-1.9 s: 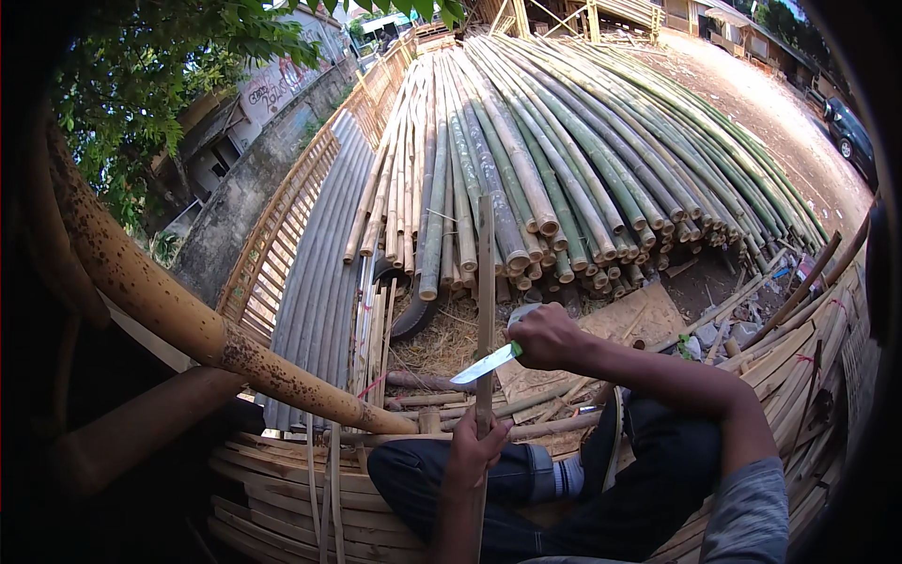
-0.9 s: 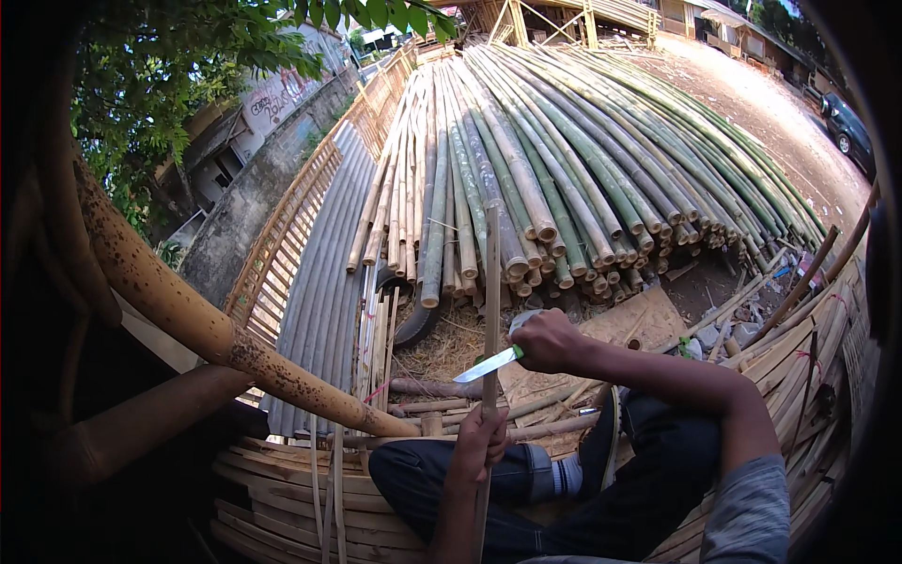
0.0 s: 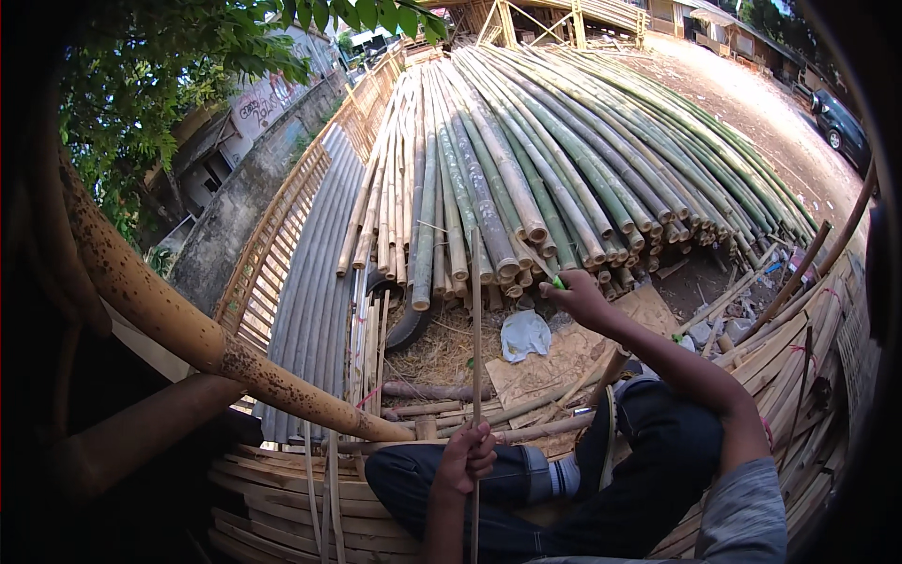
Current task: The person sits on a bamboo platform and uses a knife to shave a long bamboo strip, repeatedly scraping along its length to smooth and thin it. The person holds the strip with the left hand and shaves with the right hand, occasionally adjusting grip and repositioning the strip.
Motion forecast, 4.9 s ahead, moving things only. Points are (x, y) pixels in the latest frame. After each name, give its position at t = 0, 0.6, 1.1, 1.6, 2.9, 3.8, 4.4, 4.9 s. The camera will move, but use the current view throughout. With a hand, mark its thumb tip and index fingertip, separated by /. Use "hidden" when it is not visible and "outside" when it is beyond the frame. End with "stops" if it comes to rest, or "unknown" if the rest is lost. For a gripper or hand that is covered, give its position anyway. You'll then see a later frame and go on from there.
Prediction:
green-handled knife: (550, 275) (512, 295) (585, 233) (505, 362) (555, 283) (556, 288) (541, 267) (604, 220)
long flat bamboo strip: (476, 392) (495, 387) (551, 403) (494, 389) (507, 395) (499, 387) (498, 403) (500, 422)
left hand: (482, 425)/(479, 436) (500, 429)/(499, 445) (533, 466)/(527, 480) (503, 421)/(501, 437) (500, 433)/(503, 451) (510, 411)/(507, 424) (507, 432)/(504, 444) (507, 466)/(501, 481)
right hand: (543, 291)/(555, 298) (521, 297)/(535, 304) (578, 234)/(590, 246) (526, 347)/(532, 343) (553, 298)/(562, 302) (552, 304)/(563, 307) (548, 289)/(555, 288) (600, 228)/(608, 234)

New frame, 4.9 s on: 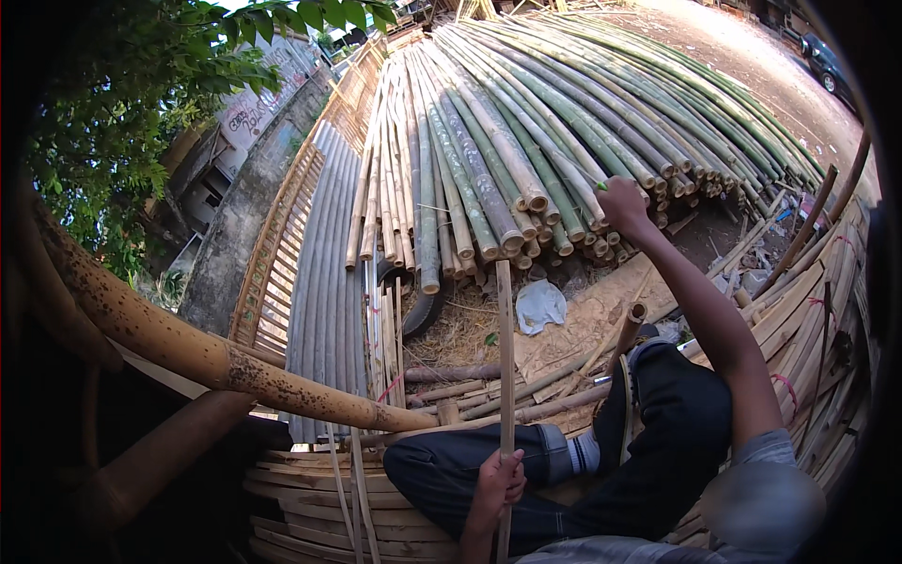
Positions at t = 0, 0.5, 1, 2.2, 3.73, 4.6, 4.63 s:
green-handled knife: (596, 183) (495, 349) (509, 326) (509, 300) hidden (527, 289) (526, 294)
long flat bamboo strip: (507, 406) (494, 384) (506, 386) (498, 387) (540, 376) (516, 388) (515, 386)
left hand: (518, 451)/(514, 467) (490, 410)/(498, 432) (500, 408)/(511, 430) (484, 387)/(514, 402) (531, 390)/(546, 415) (526, 402)/(526, 413) (525, 401)/(525, 411)
right hand: (593, 193)/(603, 198) (516, 344)/(530, 339) (528, 319)/(541, 317) (497, 320)/(512, 328) (552, 244)/(565, 259) (546, 284)/(557, 283) (546, 289)/(556, 287)

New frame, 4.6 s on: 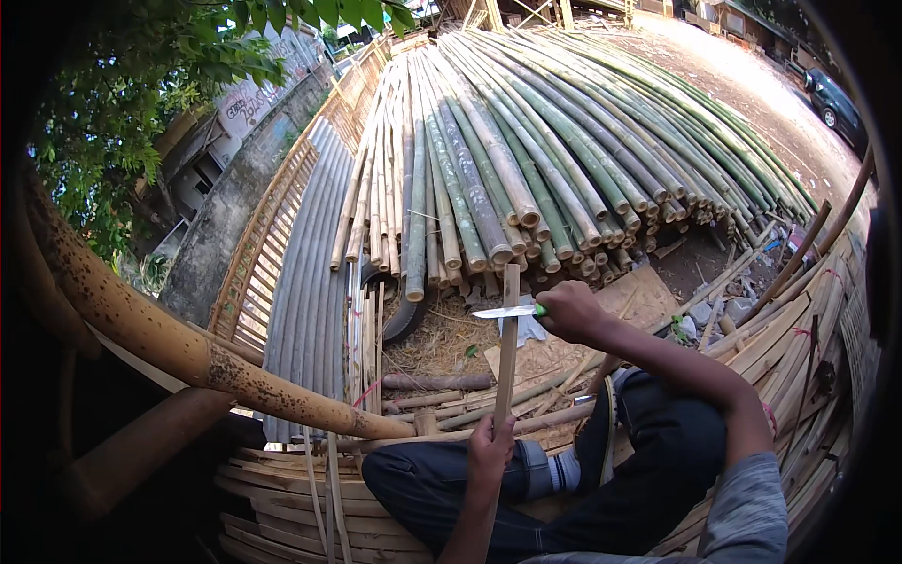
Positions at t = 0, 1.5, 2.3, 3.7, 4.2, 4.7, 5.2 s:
green-handled knife: (520, 310) (504, 320) (491, 361) (477, 405) (484, 370) (488, 371) (567, 270)
long flat bamboo strip: (503, 402) (468, 392) (489, 407) (438, 414) (492, 408) (494, 412) (511, 410)
left hand: (513, 417)/(511, 427) (455, 398)/(477, 430) (481, 408)/(496, 437) (460, 422)/(457, 431) (502, 422)/(502, 445) (504, 424)/(502, 449) (512, 425)/(525, 446)
right hand: (540, 307)/(550, 306) (511, 333)/(539, 331) (494, 366)/(524, 362) (502, 383)/(506, 374) (508, 368)/(519, 363) (507, 360)/(518, 357) (556, 284)/(568, 291)

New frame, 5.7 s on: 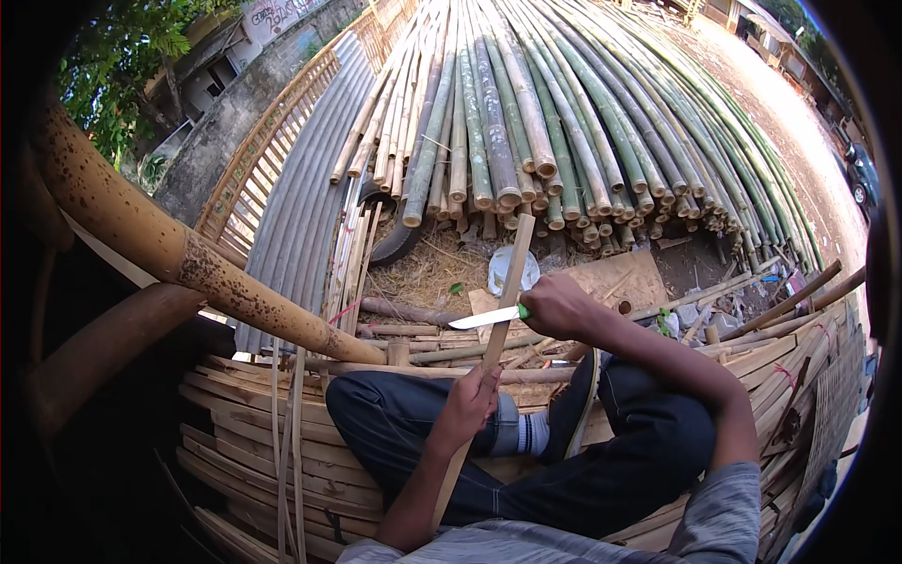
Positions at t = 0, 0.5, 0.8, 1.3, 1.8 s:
green-handled knife: (503, 314) (513, 340) (521, 320) (537, 271) (579, 232)
long flat bamboo strip: (490, 360) (494, 382) (499, 384) (495, 392) (485, 382)
left hand: (498, 370)/(497, 392) (500, 384)/(500, 406) (502, 390)/(500, 409) (499, 398)/(500, 421) (481, 389)/(489, 412)
right hand: (524, 312)/(538, 311) (527, 341)/(541, 339) (529, 328)/(542, 327) (540, 292)/(553, 296) (551, 241)/(560, 248)

